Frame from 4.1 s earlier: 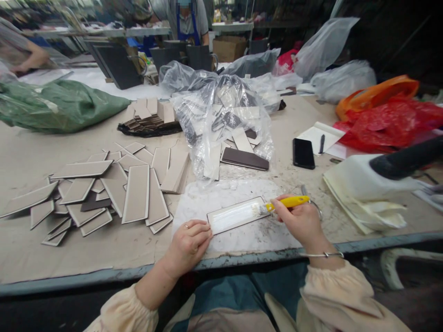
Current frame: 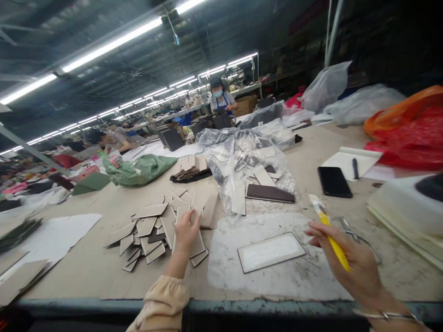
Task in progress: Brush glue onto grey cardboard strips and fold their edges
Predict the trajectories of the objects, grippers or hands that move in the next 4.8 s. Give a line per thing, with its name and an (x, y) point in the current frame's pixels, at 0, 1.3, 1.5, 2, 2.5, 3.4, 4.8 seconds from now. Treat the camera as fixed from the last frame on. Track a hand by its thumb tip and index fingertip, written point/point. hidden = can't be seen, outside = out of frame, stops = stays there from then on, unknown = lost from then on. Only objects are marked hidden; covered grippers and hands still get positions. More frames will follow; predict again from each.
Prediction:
yellow-handled glue brush: (330, 232) (306, 237) (304, 236) (304, 236) (303, 237) (302, 238) (310, 231)
grey-beige cardboard strip: (208, 208) (268, 248) stops
left hand: (199, 217)/(196, 212) (238, 272)/(247, 268) stops
right hand: (317, 238)/(311, 226) (289, 236)/(295, 240) (290, 237)/(296, 241) (288, 237)/(295, 241) (289, 239)/(294, 241) (290, 238)/(294, 242) (294, 235)/(299, 235)

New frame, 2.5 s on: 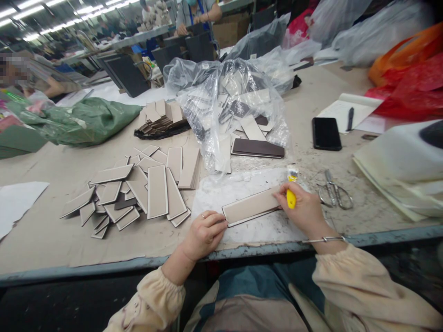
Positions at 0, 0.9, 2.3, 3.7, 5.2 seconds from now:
yellow-handled glue brush: (291, 192) (289, 192) (297, 185) (253, 211) (266, 205)
left hand: (223, 229)/(231, 226) (224, 228)/(230, 226) (224, 227)/(231, 225) (226, 226)/(232, 225) (238, 233)/(235, 212)
right hand: (276, 194)/(280, 196) (277, 193)/(280, 196) (281, 190)/(285, 189) (245, 225)/(246, 216) (255, 219)/(259, 209)

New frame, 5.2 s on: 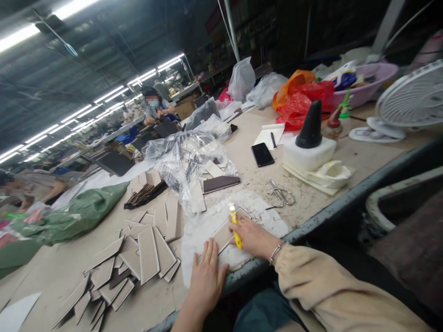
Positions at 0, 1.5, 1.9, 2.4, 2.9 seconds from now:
yellow-handled glue brush: (235, 227) (255, 199) (254, 199) (254, 199) (261, 194)
dark-edged strip with white and brown faces: (225, 234) (129, 244) stops
grey-beige cardboard strip: (225, 233) (128, 243) stops
dark-edged strip with white and brown faces: (221, 184) (221, 184) (224, 181) (220, 182) (221, 234)
left hand: (222, 263)/(217, 244) (198, 211)/(199, 202) (212, 192)/(215, 179) (210, 186)/(209, 187) (204, 234)/(207, 240)
right hand: (230, 243)/(231, 233) (245, 207)/(245, 202) (245, 206)/(242, 201) (246, 206)/(243, 201) (266, 187)/(253, 190)

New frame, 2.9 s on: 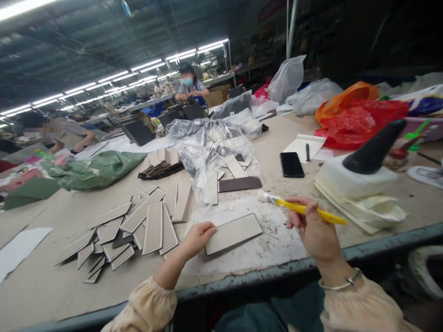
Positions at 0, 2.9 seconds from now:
yellow-handled glue brush: (299, 207) outside
left hand: (215, 227)/(215, 234) (211, 261)/(217, 262)
right hand: (309, 203)/(287, 200) outside

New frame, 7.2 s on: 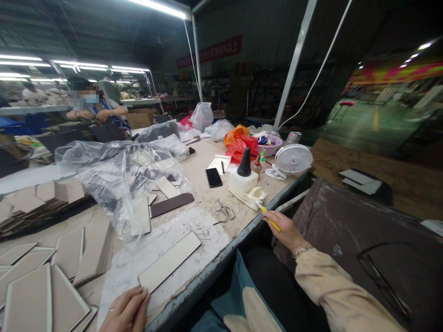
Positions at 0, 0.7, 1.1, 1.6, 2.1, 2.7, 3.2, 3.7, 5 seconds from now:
yellow-handled glue brush: (269, 218) (262, 216) (178, 252) (170, 255) (192, 237) (179, 250) (179, 251) (204, 232) (207, 226)
right hand: (267, 221)/(261, 214) (260, 218)/(256, 211) (174, 247)/(179, 246) (162, 252)/(169, 254) (188, 234)/(193, 236) (176, 245)/(180, 247) (174, 247)/(181, 250) (200, 229)/(205, 230) (203, 220)/(209, 223)

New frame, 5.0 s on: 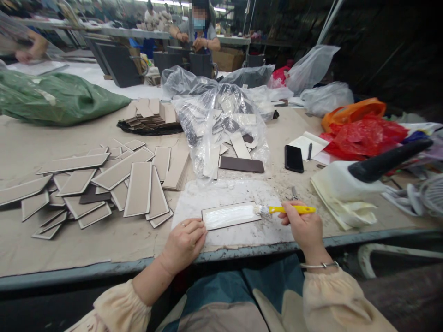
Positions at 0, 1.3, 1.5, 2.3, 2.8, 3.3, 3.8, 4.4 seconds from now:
yellow-handled glue brush: (284, 209) (268, 212) (289, 204) (286, 201) (281, 203) (279, 204) (280, 201) (280, 206)
grey-beige cardboard strip: hidden (171, 168) (171, 168) (178, 164) (180, 164) (178, 165) (228, 206) (241, 214)
left hand: (205, 233)/(208, 233) (203, 234)/(207, 237) (201, 227)/(202, 228) (178, 180)/(170, 176) (175, 179)/(167, 174) (174, 179)/(167, 173) (197, 223)/(198, 212) (196, 229)/(205, 225)
right hand: (284, 202)/(284, 207) (269, 206)/(267, 209) (291, 201)/(285, 198) (279, 208)/(277, 200) (275, 209)/(272, 201) (273, 210)/(269, 201) (271, 209)/(268, 204) (265, 206)/(272, 212)

